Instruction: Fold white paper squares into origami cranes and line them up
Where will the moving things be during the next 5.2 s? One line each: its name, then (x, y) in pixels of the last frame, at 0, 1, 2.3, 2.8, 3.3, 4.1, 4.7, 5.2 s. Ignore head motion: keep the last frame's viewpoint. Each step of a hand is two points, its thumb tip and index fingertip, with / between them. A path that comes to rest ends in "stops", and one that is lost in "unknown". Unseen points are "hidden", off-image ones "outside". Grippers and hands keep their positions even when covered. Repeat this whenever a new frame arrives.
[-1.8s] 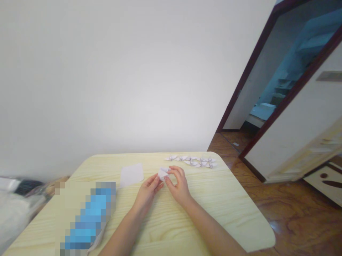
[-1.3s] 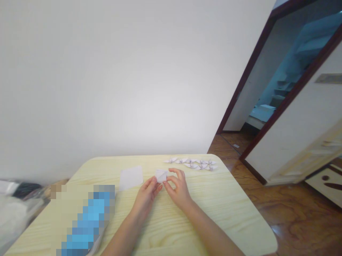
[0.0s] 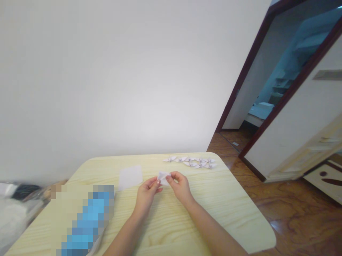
partly folded white origami paper: (164, 178) (163, 180) (164, 182) (162, 178) (161, 176) (161, 182) (160, 187) (160, 186)
right hand: (167, 176)/(167, 177) (166, 178)/(167, 179) (169, 175)/(166, 176) (164, 181)/(167, 176) (164, 179)/(165, 180) (166, 180)/(168, 178) (164, 183)/(166, 183) (162, 183)/(165, 185)

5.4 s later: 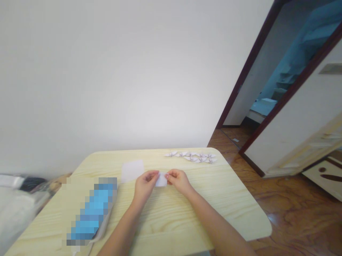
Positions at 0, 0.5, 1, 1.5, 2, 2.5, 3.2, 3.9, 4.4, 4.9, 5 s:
partly folded white origami paper: (161, 180) (161, 178) (164, 175) (164, 174) (163, 174) (168, 176) (170, 172) (166, 188) (164, 188) (167, 192) (167, 191)
left hand: (160, 174)/(159, 173) (160, 173)/(158, 172) (162, 175)/(158, 170) (165, 179)/(163, 178) (163, 178)/(161, 178) (167, 183)/(168, 179) (171, 189)/(171, 177) (169, 208)/(170, 193) (169, 208)/(169, 193) (165, 207)/(166, 192) (165, 207)/(166, 192)
right hand: (164, 175)/(166, 178) (162, 178)/(165, 179) (166, 176)/(168, 178) (167, 175)/(169, 178) (163, 181)/(166, 174) (170, 183)/(169, 175) (175, 174)/(174, 169) (172, 187)/(171, 182) (171, 186)/(170, 184) (171, 190)/(167, 191) (171, 191)/(168, 191)

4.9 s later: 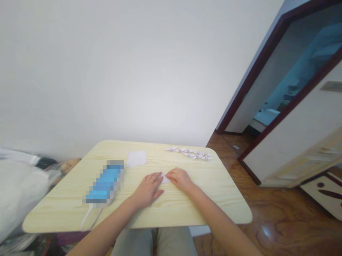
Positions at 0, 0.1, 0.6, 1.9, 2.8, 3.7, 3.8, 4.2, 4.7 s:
left hand: (162, 190)/(164, 179) (162, 190)/(164, 178) (162, 191)/(165, 179) (162, 191)/(165, 179) (163, 190)/(167, 176) (159, 183)/(162, 182) (158, 181)/(162, 181) (159, 178)/(163, 173) (162, 177)/(166, 176)

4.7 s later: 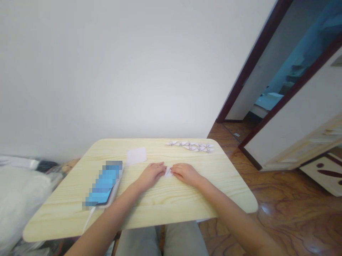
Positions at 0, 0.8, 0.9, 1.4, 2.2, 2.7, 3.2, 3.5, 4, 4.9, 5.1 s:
left hand: (164, 173)/(167, 172) (167, 173)/(169, 173) (167, 173)/(169, 173) (168, 174)/(170, 174) (167, 187)/(170, 178) (166, 186)/(171, 177) unknown
right hand: (174, 175)/(170, 173) (172, 170)/(173, 170) (172, 171)/(173, 170) (171, 171)/(173, 171) (173, 168)/(173, 164) (169, 168)/(172, 164) (175, 168)/(170, 166) (177, 175)/(170, 169) (169, 166)/(167, 160) (171, 166)/(169, 165) (171, 167)/(168, 168)

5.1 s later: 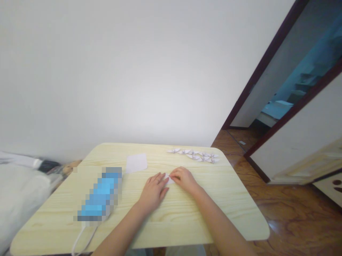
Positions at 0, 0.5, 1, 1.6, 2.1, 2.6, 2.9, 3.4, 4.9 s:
left hand: (167, 189)/(169, 179) (167, 189)/(170, 179) (167, 188)/(170, 174) (168, 187)/(172, 177) (168, 187)/(171, 180) (171, 180)/(175, 179) (169, 182)/(174, 180) stops
right hand: (172, 178)/(169, 178) (173, 178)/(169, 179) (172, 180)/(169, 181) (179, 179)/(173, 179) (181, 181)/(172, 172) (179, 185)/(175, 183) (179, 182)/(177, 182) (178, 183)/(174, 182) (176, 180)/(176, 182)

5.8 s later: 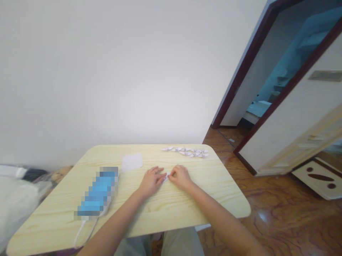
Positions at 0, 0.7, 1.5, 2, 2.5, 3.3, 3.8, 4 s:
partly folded white origami paper: (166, 177) (167, 178) (165, 179) (167, 177) (164, 169) (159, 164) stops
left hand: (164, 178)/(167, 175) (166, 187)/(169, 180) (169, 201)/(169, 182) (170, 205)/(170, 184) (160, 183)/(159, 172) (156, 166)/(159, 163) (157, 166)/(155, 163) (154, 165)/(155, 163)
right hand: (169, 176)/(172, 176) (170, 175)/(172, 172) (168, 173)/(171, 171) (170, 169)/(168, 167) (166, 168)/(167, 170) (160, 161)/(162, 162) (161, 163)/(160, 164) (161, 163)/(160, 165)

